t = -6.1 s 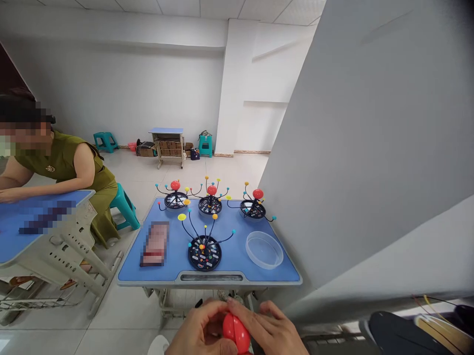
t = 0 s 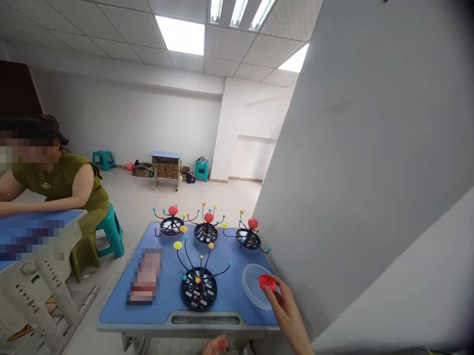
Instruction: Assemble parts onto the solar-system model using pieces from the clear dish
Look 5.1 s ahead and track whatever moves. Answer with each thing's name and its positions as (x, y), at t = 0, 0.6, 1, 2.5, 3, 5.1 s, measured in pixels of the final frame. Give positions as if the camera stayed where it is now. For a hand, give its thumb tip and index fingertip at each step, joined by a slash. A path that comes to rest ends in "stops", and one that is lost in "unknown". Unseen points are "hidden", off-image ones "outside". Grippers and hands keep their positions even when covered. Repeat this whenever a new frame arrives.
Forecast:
red sun hemisphere: (265, 282) (261, 279) (256, 276) stops
small black connector piece: hidden hidden hidden (207, 266) (209, 320) hidden
right hand: (262, 285)/(261, 276) (269, 280)/(266, 268) (248, 291)/(243, 282) (207, 264)/(207, 264) (209, 324)/(210, 330) (253, 302)/(246, 296)

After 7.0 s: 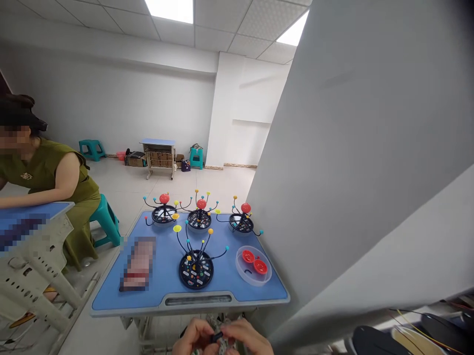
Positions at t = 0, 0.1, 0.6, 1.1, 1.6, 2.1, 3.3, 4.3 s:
small black connector piece: (217, 336) (228, 318) (253, 272) (251, 274) (249, 276) (249, 276) (249, 276) hidden
curved black planet arm: (193, 264) (193, 264) (193, 263) (193, 262) (193, 261) (193, 259) (199, 316) (194, 313)
small orange planet ball: (189, 258) (189, 258) (189, 258) (189, 258) (188, 258) (187, 257) (209, 330) (246, 270)

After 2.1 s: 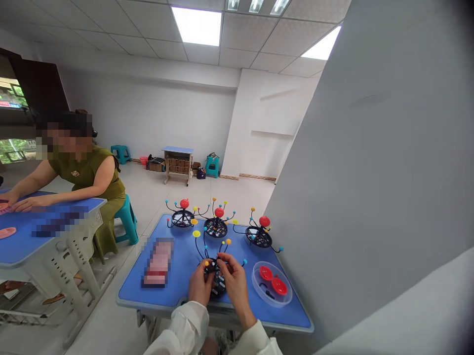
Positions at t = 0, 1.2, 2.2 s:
curved black planet arm: (211, 266) (216, 323) (212, 319)
small orange planet ball: (206, 263) (226, 340) (265, 286)
left hand: (212, 270)/(211, 263) (216, 332)/(216, 324) (217, 320)/(223, 339)
right hand: (218, 257)/(216, 254) (223, 340)/(217, 335) (264, 295)/(257, 283)

